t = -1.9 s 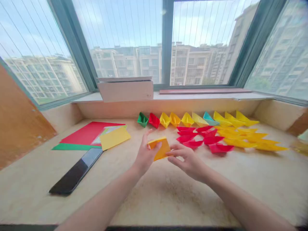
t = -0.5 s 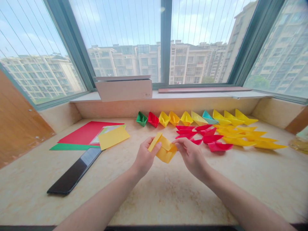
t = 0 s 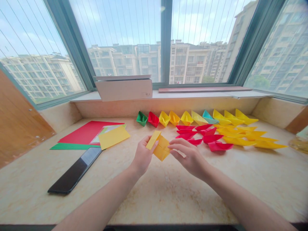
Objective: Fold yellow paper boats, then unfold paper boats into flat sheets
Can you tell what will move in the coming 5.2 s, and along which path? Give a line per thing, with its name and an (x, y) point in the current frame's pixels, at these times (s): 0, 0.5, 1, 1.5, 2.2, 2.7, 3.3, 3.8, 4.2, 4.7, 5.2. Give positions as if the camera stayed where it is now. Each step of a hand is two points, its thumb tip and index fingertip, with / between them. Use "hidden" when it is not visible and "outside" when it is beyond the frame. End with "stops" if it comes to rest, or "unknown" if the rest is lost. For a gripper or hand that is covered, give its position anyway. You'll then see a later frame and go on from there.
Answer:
partly folded yellow paper: (160, 146) (162, 147) (163, 147) (160, 146) (163, 149) (163, 150) (162, 148) (163, 150) (164, 151) stops
left hand: (159, 140)/(158, 138) (162, 141)/(161, 140) (167, 146)/(165, 141) (165, 146)/(164, 141) (167, 147)/(166, 144) (169, 148)/(168, 145) (164, 145)/(163, 141) (166, 145)/(166, 145) (167, 146)/(169, 146) (172, 152)/(175, 154) (172, 153)/(176, 156)
right hand: (172, 152)/(167, 150) (175, 146)/(173, 148) (175, 146)/(172, 142) (171, 151)/(168, 152) (172, 152)/(168, 148) (174, 150)/(171, 152) (173, 152)/(165, 145) (174, 152)/(165, 148) (173, 148)/(170, 153) (174, 147)/(172, 149) (175, 146)/(175, 150)

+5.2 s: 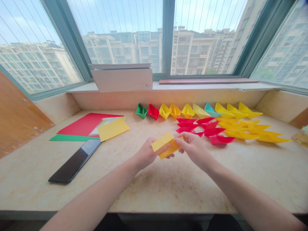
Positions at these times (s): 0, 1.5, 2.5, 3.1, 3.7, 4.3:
partly folded yellow paper: (166, 145) (163, 140) (166, 149) stops
left hand: (172, 145)/(176, 148) (165, 137)/(167, 138) (164, 150)/(172, 151) (159, 150)/(166, 147) (162, 158)/(168, 152) (162, 157)/(168, 154)
right hand: (175, 139)/(175, 142) (169, 147)/(168, 139) (171, 149)/(170, 148) (173, 151)/(173, 146) (174, 151)/(173, 149) (173, 155)/(170, 160)

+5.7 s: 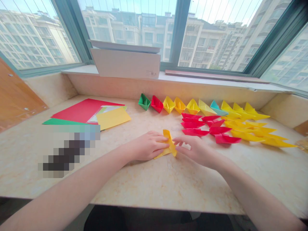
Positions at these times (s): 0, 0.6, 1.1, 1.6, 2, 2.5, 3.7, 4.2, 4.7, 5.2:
partly folded yellow paper: (168, 144) (166, 146) (165, 147) (164, 150) (165, 148) (167, 145) (172, 143) (173, 143) (172, 145) (172, 146)
left hand: (164, 151)/(172, 149) (164, 151)/(169, 147) (159, 132)/(162, 130) (161, 147)/(164, 141) (163, 145)/(166, 137) (167, 135)/(170, 136) (165, 133)/(166, 136) (164, 135)/(166, 136) (166, 136)/(166, 139) (164, 132)/(166, 140)
right hand: (178, 148)/(172, 143) (173, 158)/(173, 157) (178, 151)/(169, 153) (174, 149)/(172, 152) (175, 148)/(172, 140) (177, 143)/(168, 139) (183, 144)/(172, 135) (184, 143)/(173, 134) (182, 145)/(171, 138) (181, 144)/(171, 139)

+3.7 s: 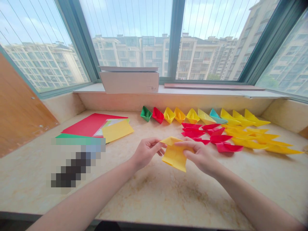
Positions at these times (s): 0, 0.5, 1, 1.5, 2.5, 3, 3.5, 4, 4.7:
left hand: (166, 144)/(167, 146) (165, 146)/(168, 147) (167, 146)/(167, 150) (165, 143)/(168, 151) (171, 151)/(173, 155) (170, 153)/(173, 161) (173, 154)/(174, 162) (174, 156)/(173, 163) (174, 155)/(173, 160)
right hand: (185, 154)/(173, 145) (185, 153)/(174, 145) (183, 155)/(172, 149) (182, 155)/(172, 150) (182, 155)/(173, 148) (181, 150)/(177, 139) (181, 146)/(177, 138) (182, 143)/(180, 139) (183, 141)/(180, 144)

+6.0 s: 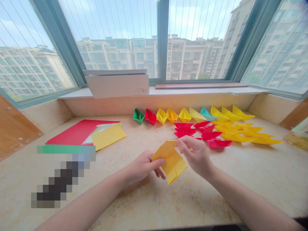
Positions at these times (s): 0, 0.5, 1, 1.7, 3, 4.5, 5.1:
partly folded yellow paper: (171, 160) (170, 162) (170, 162) (169, 163) (165, 163) (167, 147) (164, 154)
left hand: (167, 162)/(167, 170) (168, 164)/(166, 171) (161, 151)/(165, 168) (165, 161)/(167, 163) (158, 151)/(159, 158) (159, 151)/(155, 131) (151, 145)/(158, 139)
right hand: (178, 141)/(177, 148) (175, 142)/(171, 143) (172, 145)/(170, 148) (170, 149)/(169, 150) (172, 151)/(171, 153) (173, 140)/(174, 136) (172, 146)/(169, 141)

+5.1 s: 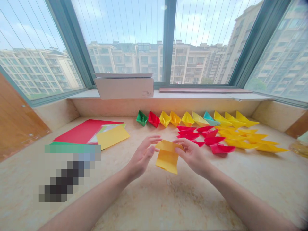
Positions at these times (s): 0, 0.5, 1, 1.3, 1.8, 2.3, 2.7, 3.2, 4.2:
partly folded yellow paper: (167, 156) (163, 160) (161, 152) (161, 151) (161, 151) (160, 150) (160, 152) (160, 153) (166, 156)
left hand: (155, 146)/(162, 141) (161, 151)/(162, 149) (158, 146)/(159, 146) (157, 145)/(156, 142) (157, 144)/(155, 140) (156, 145)/(155, 141) (161, 147)/(158, 146) (160, 147)/(158, 147) (164, 152)/(165, 149)
right hand: (175, 148)/(173, 144) (172, 163)/(167, 156) (176, 156)/(171, 155) (177, 155)/(170, 154) (174, 159)/(170, 156) (176, 156)/(170, 156) (173, 157)/(172, 159) (171, 161)/(168, 158) (177, 150)/(174, 149)

